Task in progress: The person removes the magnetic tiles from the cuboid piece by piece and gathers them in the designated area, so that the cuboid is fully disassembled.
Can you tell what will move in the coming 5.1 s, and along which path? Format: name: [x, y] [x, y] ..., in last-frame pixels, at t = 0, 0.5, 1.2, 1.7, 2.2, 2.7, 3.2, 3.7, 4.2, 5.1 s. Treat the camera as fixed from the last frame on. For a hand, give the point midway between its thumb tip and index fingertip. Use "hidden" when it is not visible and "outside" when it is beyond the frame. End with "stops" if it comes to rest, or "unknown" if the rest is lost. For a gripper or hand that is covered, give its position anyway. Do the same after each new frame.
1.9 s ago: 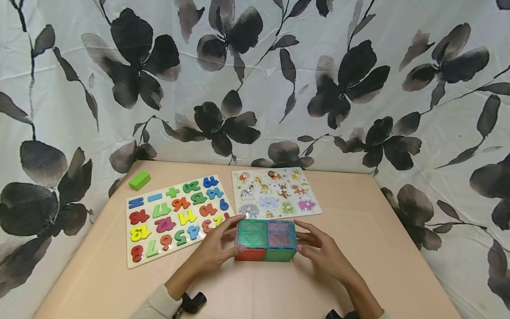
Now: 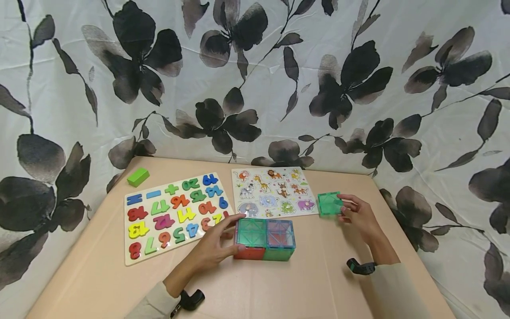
blue square magnetic tile: [280, 233] [280, 233] [280, 233] [280, 233] [280, 233] [281, 231] [292, 219] [331, 200] [357, 198] [358, 203]
right hand: [340, 203] [340, 198] [335, 199] [303, 226] [288, 236] [288, 230] [303, 220] [342, 201] [368, 200] [361, 202]

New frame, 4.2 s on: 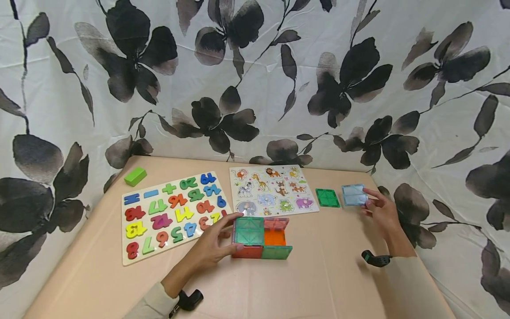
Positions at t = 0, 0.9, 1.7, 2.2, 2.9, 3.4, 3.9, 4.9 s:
green square magnetic tile: [277, 253] [277, 253] [276, 252] [276, 251] [310, 227] [312, 227] [311, 228] hidden
right hand: [366, 196] [359, 198] [284, 249] [283, 251] [321, 231] [324, 229] [315, 224] [288, 220]

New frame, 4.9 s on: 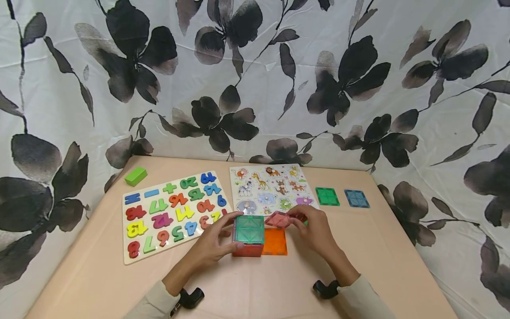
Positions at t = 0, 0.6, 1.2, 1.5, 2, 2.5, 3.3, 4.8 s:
pink square magnetic tile: [278, 220] [321, 213] [340, 222] stops
orange square magnetic tile: [275, 242] [275, 242] [275, 242] [275, 242] [275, 242] [274, 241] [275, 241] [369, 225]
right hand: [288, 218] [331, 218] [355, 227] [349, 224] [291, 233] [275, 245] [280, 241] [378, 222]

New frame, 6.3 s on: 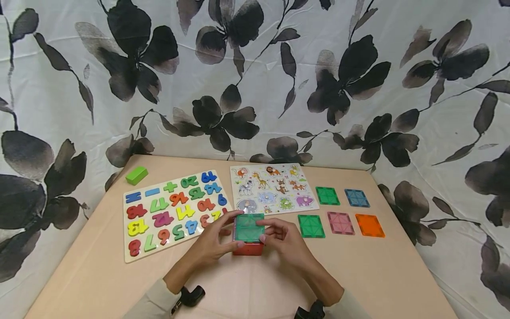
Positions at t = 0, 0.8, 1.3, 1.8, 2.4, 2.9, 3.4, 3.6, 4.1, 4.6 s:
green square magnetic tile: [249, 228] [252, 219] [290, 219] [310, 246] [310, 255] stops
red square magnetic tile: [249, 250] [249, 250] [249, 250] [249, 250] [249, 250] [249, 250] [249, 250] [247, 249] [255, 247] [294, 237]
right hand: [257, 231] [261, 221] [300, 226] [321, 251] [322, 261] [307, 252] [262, 251] [252, 251] [264, 248] [305, 239]

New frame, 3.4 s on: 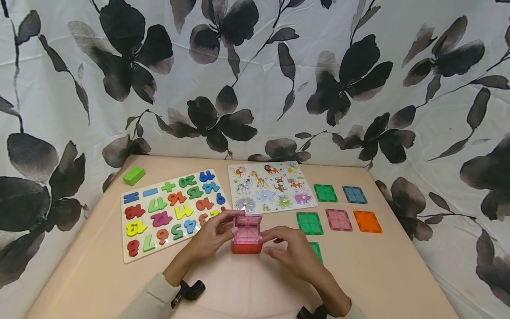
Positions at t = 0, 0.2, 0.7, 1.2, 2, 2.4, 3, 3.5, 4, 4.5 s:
red square magnetic tile: [247, 248] [246, 248] [254, 245] [292, 235] [347, 250] stops
pink square magnetic tile: [249, 221] [249, 221] [249, 221] [249, 221] [249, 221] [249, 221] [249, 221] [248, 221] [251, 217] [283, 214]
right hand: [261, 249] [251, 250] [263, 246] [303, 237] [362, 253] [359, 250] [282, 226] [253, 218] [260, 212] [297, 212]

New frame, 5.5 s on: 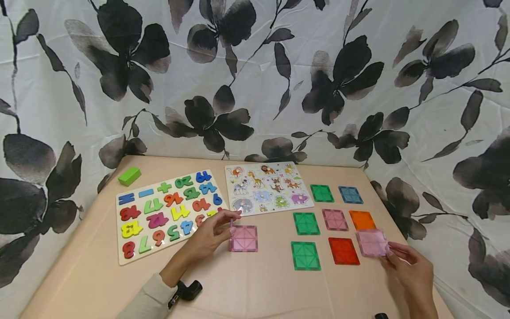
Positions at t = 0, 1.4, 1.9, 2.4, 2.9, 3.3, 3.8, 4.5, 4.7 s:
pink square magnetic tile: [245, 238] [245, 238] [245, 239] [245, 240] [257, 235] [281, 227] [335, 220] [383, 236] [391, 237]
pink square magnetic tile: [230, 234] [226, 234] [222, 235] [220, 237] [228, 233] [238, 232] [248, 239] [251, 245] [251, 245]
left hand: [235, 226] [225, 223] [221, 234] [217, 239] [225, 234] [235, 233] [243, 243] [247, 248] [248, 248]
right hand: [391, 250] [290, 233] [248, 238] [244, 243] [256, 239] [280, 230] [336, 224] [384, 241] [391, 242]

